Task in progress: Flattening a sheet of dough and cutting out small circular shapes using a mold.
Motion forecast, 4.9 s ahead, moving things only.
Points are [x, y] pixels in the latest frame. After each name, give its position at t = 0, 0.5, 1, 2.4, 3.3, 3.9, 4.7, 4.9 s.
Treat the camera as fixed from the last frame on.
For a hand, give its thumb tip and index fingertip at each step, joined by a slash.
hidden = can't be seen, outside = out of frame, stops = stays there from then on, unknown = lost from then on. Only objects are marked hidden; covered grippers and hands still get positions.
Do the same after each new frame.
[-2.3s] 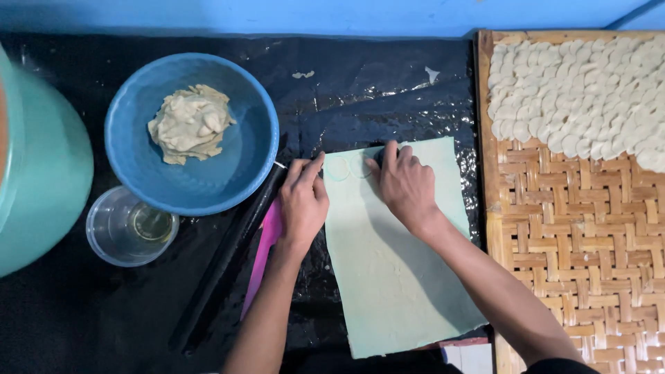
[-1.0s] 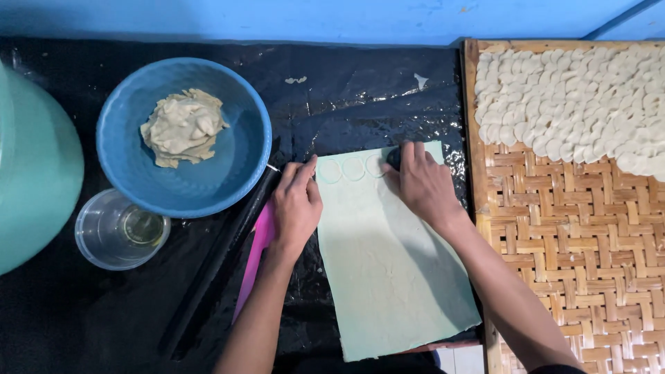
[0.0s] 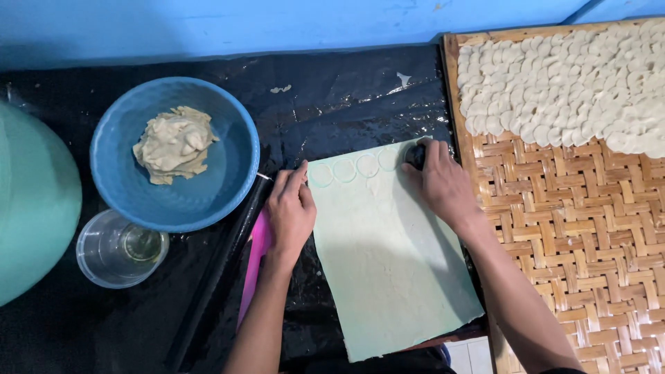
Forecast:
small black round cutter mold: [416, 156] [406, 150] [454, 144] [321, 194] [344, 190] [376, 189] [367, 185] [366, 186]
right hand: [404, 164]/[426, 146] [396, 150]/[423, 147] [437, 150]/[459, 146] [315, 206]/[331, 180] [336, 199]/[355, 180] [364, 201]/[384, 177] [356, 197]/[374, 177] [358, 196]/[376, 175]

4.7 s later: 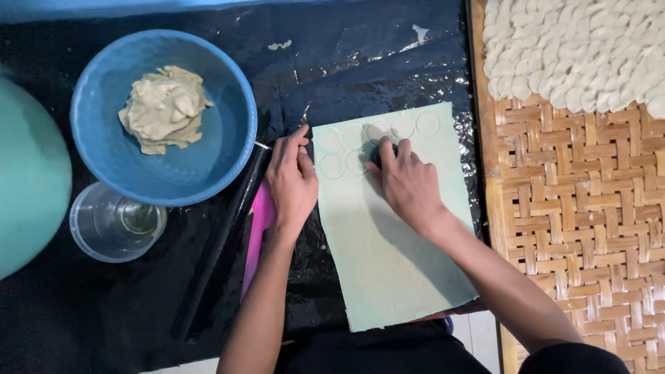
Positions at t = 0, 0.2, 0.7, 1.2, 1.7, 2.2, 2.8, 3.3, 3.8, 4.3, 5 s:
small black round cutter mold: [378, 154] [377, 156] [420, 153] [405, 147] [400, 148] [436, 149] [438, 153] [431, 150] [434, 145] [454, 131] [335, 181]
flattened dough sheet in pale green plastic: [395, 214] [395, 214] [395, 214] [395, 214] [395, 214] [395, 214] [395, 214] [395, 214] [395, 214] [400, 217] [398, 201]
left hand: [299, 152]/[305, 126] [299, 153]/[305, 129] [302, 153]/[308, 130] [303, 154]/[308, 132] [303, 153]/[306, 132] [314, 155]/[314, 153] [315, 154]/[312, 156] [314, 155]/[313, 154] [314, 154]/[314, 153] [314, 151]/[312, 151] [302, 143]/[302, 127]
right hand: [366, 167]/[386, 145] [368, 166]/[388, 143] [406, 162]/[432, 139] [390, 156]/[415, 141] [392, 157]/[415, 145] [426, 153]/[447, 140] [427, 162]/[448, 141] [418, 157]/[444, 148] [425, 148]/[449, 139] [466, 111]/[448, 118] [325, 197]/[345, 167]

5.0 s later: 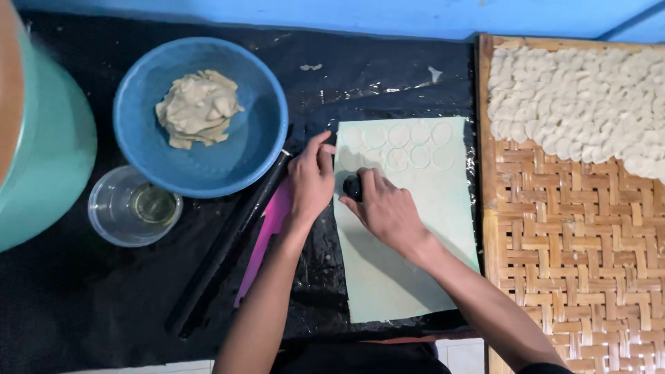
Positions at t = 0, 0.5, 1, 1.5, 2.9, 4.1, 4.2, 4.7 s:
small black round cutter mold: [353, 187] [346, 182] [378, 174] [374, 178] [394, 179] [424, 177] stops
right hand: [342, 201]/[364, 175] [336, 194]/[357, 175] [366, 183]/[386, 169] [358, 190]/[382, 178] [387, 183]/[413, 173] [411, 184]/[433, 169] [409, 179]/[436, 178] [413, 180]/[437, 167]

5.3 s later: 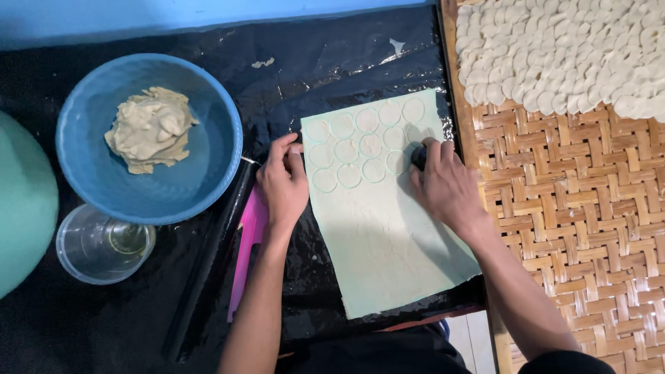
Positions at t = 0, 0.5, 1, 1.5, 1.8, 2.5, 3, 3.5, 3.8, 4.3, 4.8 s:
small black round cutter mold: [420, 157] [417, 154] [453, 153] [437, 170] [337, 205] [323, 196] [359, 194] [348, 195] [347, 194] [375, 209] [419, 310]
right hand: [411, 168]/[429, 144] [409, 160]/[428, 144] [437, 158]/[458, 142] [425, 179]/[449, 156] [331, 221]/[344, 189] [314, 214]/[329, 187] [350, 207]/[365, 180] [343, 210]/[353, 182] [338, 205]/[352, 183] [365, 218]/[383, 198] [414, 325]/[421, 295]

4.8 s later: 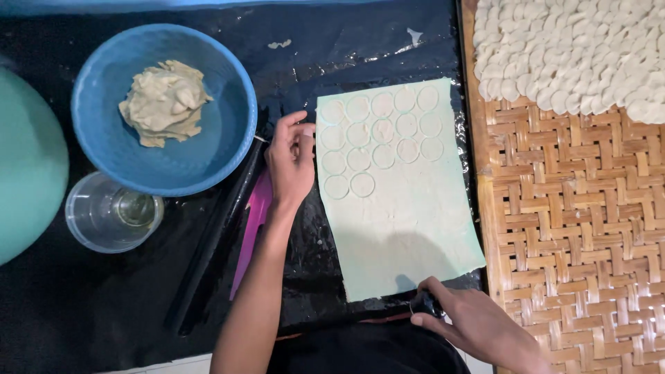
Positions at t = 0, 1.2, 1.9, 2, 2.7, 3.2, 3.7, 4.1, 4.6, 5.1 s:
small black round cutter mold: [423, 303] [372, 156] [407, 156] [406, 160] [399, 156] [401, 152] [429, 152] [425, 151] [442, 184] [419, 249]
flattened dough sheet in pale green plastic: [395, 187] [382, 165] [382, 165] [382, 165] [382, 165] [382, 165] [382, 165] [382, 165] [382, 165] [380, 151]
left hand: [308, 130]/[304, 116] [308, 137]/[293, 114] [309, 137]/[294, 115] [309, 137]/[294, 115] [310, 138]/[294, 114] [309, 136]/[293, 114] [310, 137]/[295, 116] [310, 136]/[294, 114] [310, 135]/[293, 112] [311, 131]/[291, 106]
right hand: [417, 318]/[425, 289] [361, 163]/[384, 155] [395, 164]/[419, 143] [396, 171]/[419, 150] [388, 163]/[410, 146] [393, 158]/[414, 149] [419, 162]/[443, 142] [414, 158]/[436, 144] [428, 187]/[448, 184] [415, 249]/[424, 244]

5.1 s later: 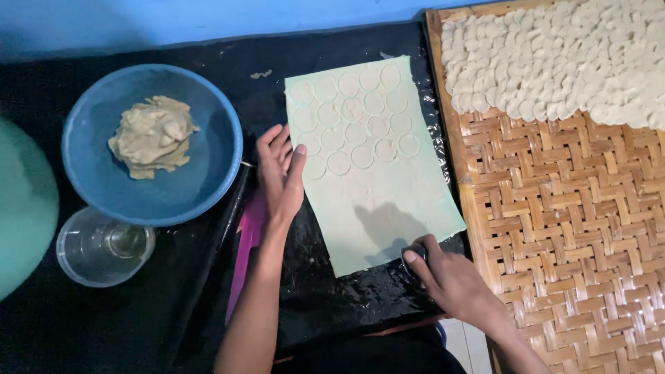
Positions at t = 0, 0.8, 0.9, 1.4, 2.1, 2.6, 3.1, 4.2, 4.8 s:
small black round cutter mold: [415, 257] [319, 183] [319, 182] [325, 186] [349, 179] [346, 180] [370, 175] [373, 175] [404, 172]
right hand: [410, 257]/[419, 251] [309, 196]/[332, 180] [309, 194]/[331, 175] [318, 197]/[333, 176] [338, 189]/[360, 174] [337, 193]/[355, 169] [359, 184]/[377, 164] [362, 183]/[385, 170] [392, 178]/[414, 161]

